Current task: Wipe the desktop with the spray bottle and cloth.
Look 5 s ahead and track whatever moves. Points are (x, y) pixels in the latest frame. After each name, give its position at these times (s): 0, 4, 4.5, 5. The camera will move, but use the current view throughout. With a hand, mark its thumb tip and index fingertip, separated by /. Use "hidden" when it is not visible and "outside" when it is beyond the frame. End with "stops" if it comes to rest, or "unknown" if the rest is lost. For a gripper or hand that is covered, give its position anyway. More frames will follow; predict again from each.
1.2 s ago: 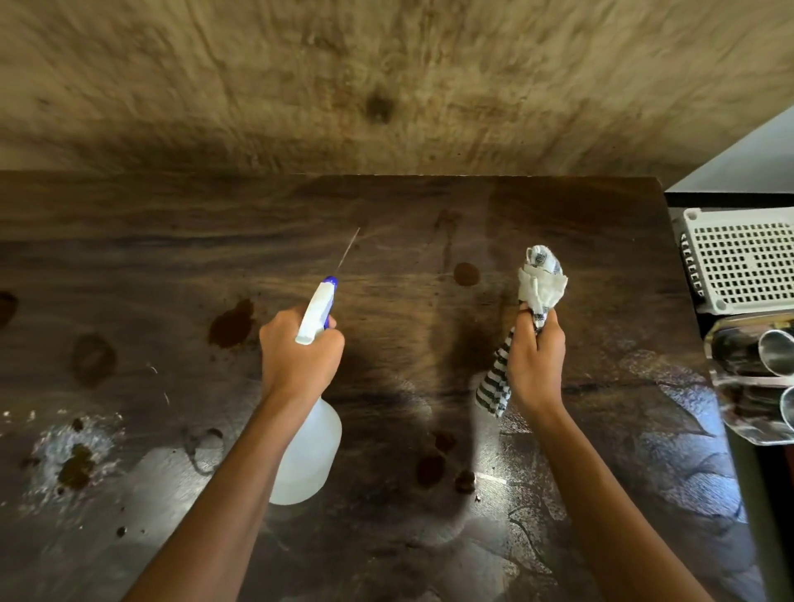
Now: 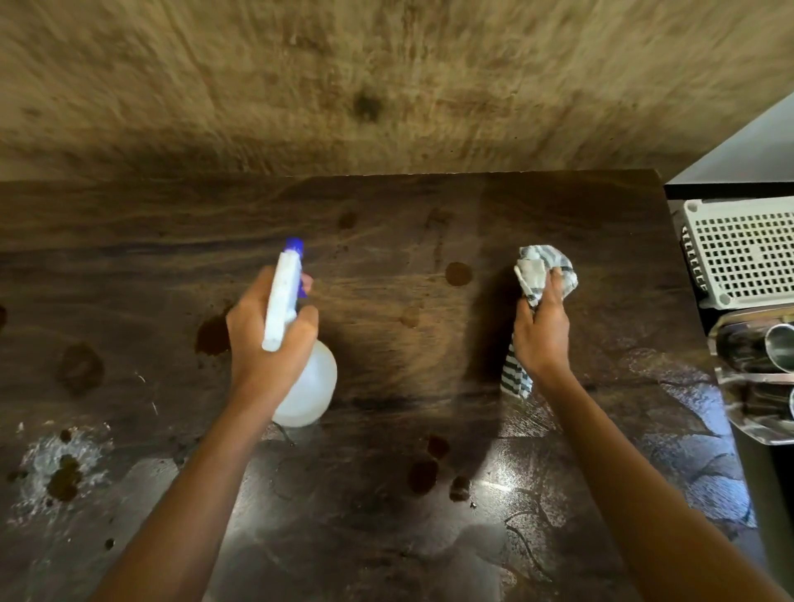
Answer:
white spray bottle with blue nozzle: (295, 341) hidden (264, 302) (238, 421)
black and white checkered cloth: (538, 298) (472, 221) (371, 277) (355, 347)
right hand: (525, 297)/(552, 265) (436, 251)/(438, 228) (352, 331)/(330, 295) (325, 398)/(308, 353)

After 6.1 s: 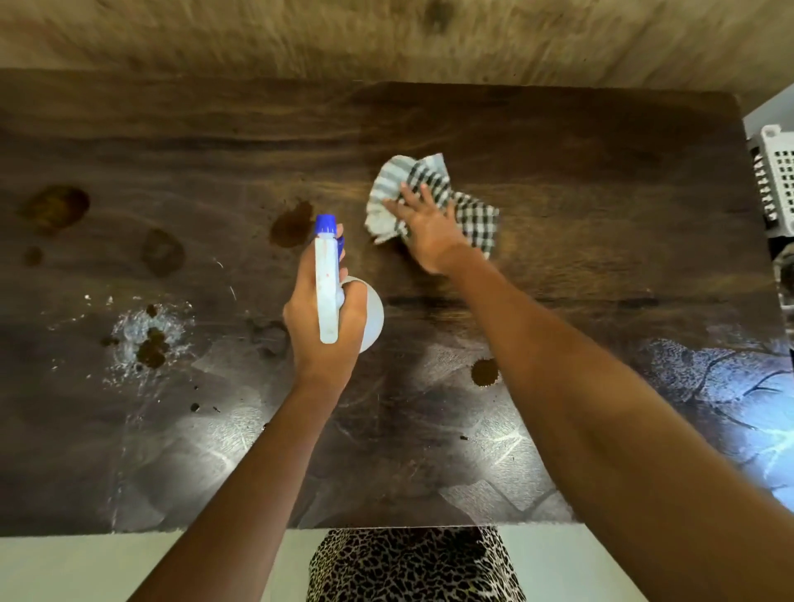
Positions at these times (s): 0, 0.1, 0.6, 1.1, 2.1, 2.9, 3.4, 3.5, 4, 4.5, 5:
white spray bottle with blue nozzle: (340, 295) (339, 300) (362, 457) outside outside (316, 570) (305, 449) (304, 440) stops
black and white checkered cloth: (429, 209) (407, 254) (583, 292) (666, 439) (627, 474) (609, 464) (508, 485) (585, 464) (482, 460) (426, 328) (490, 298)
left hand: (349, 282)/(326, 235) (346, 286)/(329, 235) (393, 430)/(408, 411) (458, 556)/(468, 557) outside (336, 527)/(338, 495) (325, 424)/(283, 375) (320, 421)/(287, 372) (310, 417)/(320, 394) (311, 421)/(314, 385) (310, 418)/(314, 384)
right hand: (404, 239)/(382, 204) (396, 279)/(364, 247) (596, 334)/(575, 293) (673, 479)/(654, 428) (621, 512)/(612, 461) (581, 454)/(606, 415) (468, 512)/(475, 457) (522, 469)/(542, 424) (449, 497)/(441, 444) (378, 359)/(374, 316) (429, 309)/(439, 270)

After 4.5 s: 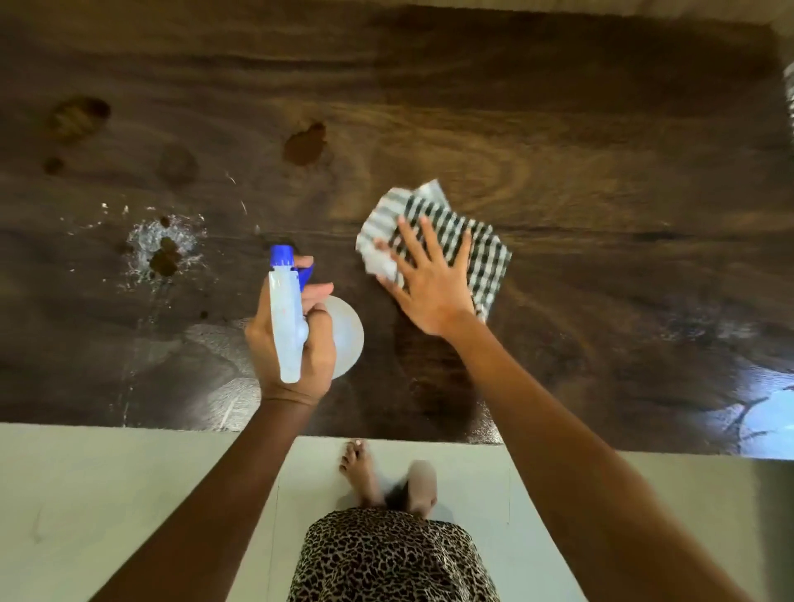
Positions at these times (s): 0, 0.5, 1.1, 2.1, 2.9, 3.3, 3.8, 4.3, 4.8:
white spray bottle with blue nozzle: (306, 323) (308, 322) (291, 337) (275, 401) (266, 376) (258, 248) (272, 138) (271, 141) (274, 133)
black and white checkered cloth: (433, 248) (499, 220) (547, 327) (449, 399) (419, 399) (419, 231) (421, 200) (424, 22) (419, 204)
left hand: (313, 301)/(318, 278) (312, 299)/(318, 276) (289, 323)/(276, 280) (273, 382)/(265, 341) (267, 355)/(263, 305) (262, 218)/(239, 167) (272, 120)/(263, 70) (276, 119)/(282, 96) (274, 109)/(276, 86)
right hand: (383, 277)/(382, 235) (437, 230)/(449, 193) (483, 329)/(498, 286) (398, 420)/(397, 372) (381, 446)/(367, 394) (378, 243)/(377, 201) (384, 233)/(377, 191) (380, 26)/(393, 8) (381, 238)/(376, 198)

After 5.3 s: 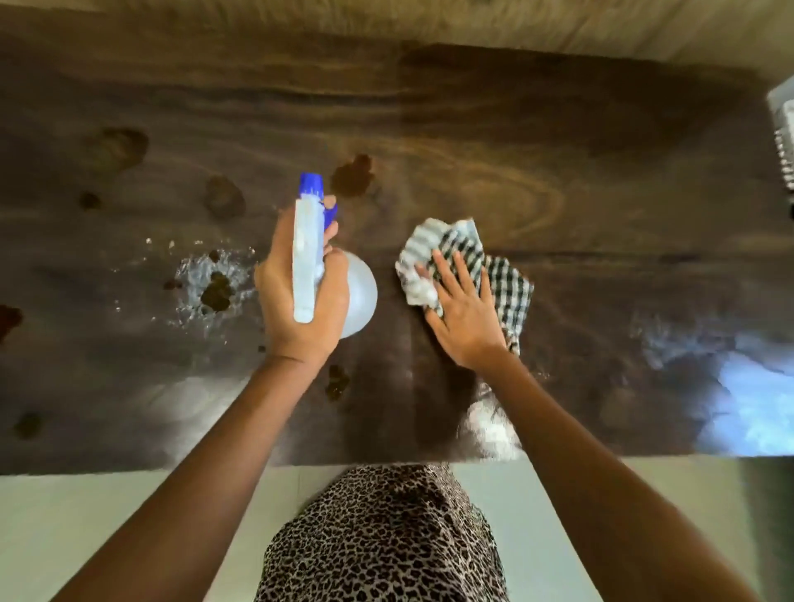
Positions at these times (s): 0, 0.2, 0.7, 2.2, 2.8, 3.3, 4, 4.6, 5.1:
white spray bottle with blue nozzle: (324, 271) (284, 442) outside outside (88, 447) (85, 405) (89, 408) (71, 421) (85, 417)
black and white checkered cloth: (464, 281) (479, 418) (478, 514) (447, 483) (474, 407) (394, 432) (395, 402) (355, 399) (283, 329)
left hand: (328, 264)/(319, 209) (286, 431)/(300, 371) outside/(307, 598) (216, 543)/(228, 535) (98, 420)/(45, 371) (84, 382)/(49, 341) (91, 376)/(69, 340) (78, 395)/(78, 352) (86, 392)/(83, 357)
right hand: (427, 320)/(426, 276) (435, 451)/(440, 399) (452, 544)/(466, 496) (430, 526)/(446, 475) (439, 385)/(466, 356) (351, 457)/(365, 409) (351, 407)/(362, 365) (326, 433)/(313, 383) (236, 374)/(229, 321)

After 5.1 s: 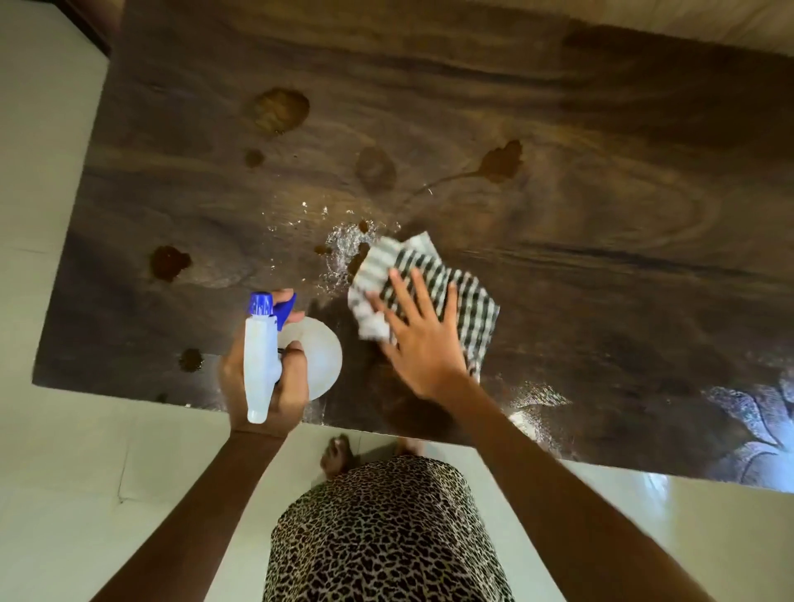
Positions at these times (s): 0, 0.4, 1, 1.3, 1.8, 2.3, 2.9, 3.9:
white spray bottle with blue nozzle: (283, 357) (285, 351) (287, 350) (286, 351) (306, 340) (424, 281) (411, 219) (367, 151)
black and white checkered cloth: (424, 300) (498, 328) (467, 409) (426, 392) (541, 371) (605, 265) (610, 197) (597, 193)
left hand: (287, 335)/(280, 303) (290, 328)/(290, 301) (295, 328)/(294, 299) (300, 331)/(289, 297) (331, 323)/(324, 283) (457, 229)/(470, 224) (421, 161)/(437, 147) (388, 110)/(391, 85)
right hand: (376, 336)/(376, 286) (448, 342)/(457, 298) (436, 439)/(440, 392) (401, 423)/(388, 375) (539, 403)/(533, 352) (603, 312)/(596, 247) (603, 247)/(601, 180) (573, 190)/(602, 157)

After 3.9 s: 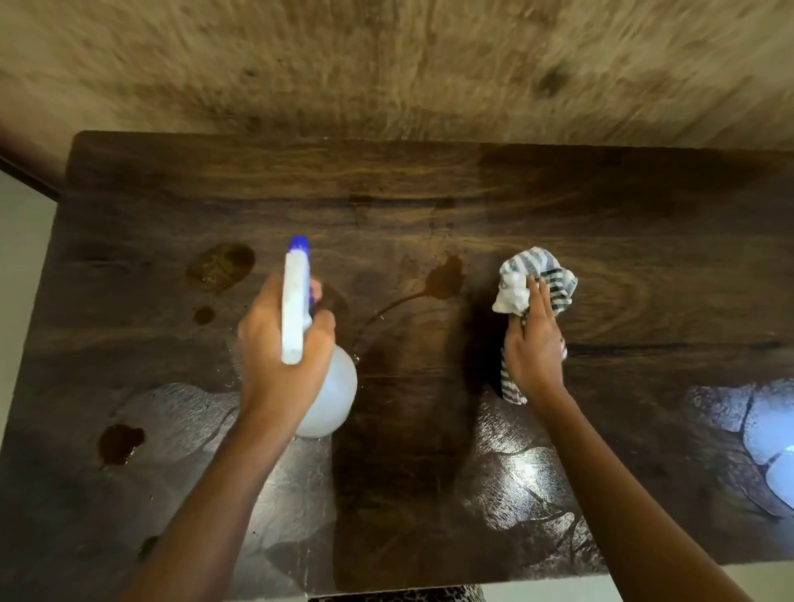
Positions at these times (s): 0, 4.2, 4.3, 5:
white spray bottle with blue nozzle: (308, 345) (284, 211) (279, 221) (191, 578)
black and white checkered cloth: (535, 304) (364, 190) (373, 215) (414, 540)
left hand: (323, 305)/(323, 281) (286, 191)/(260, 166) (282, 204)/(260, 169) (203, 551)/(212, 509)
right hand: (513, 305)/(532, 270) (333, 223)/(321, 192) (338, 248)/(325, 216) (377, 596)/(365, 533)

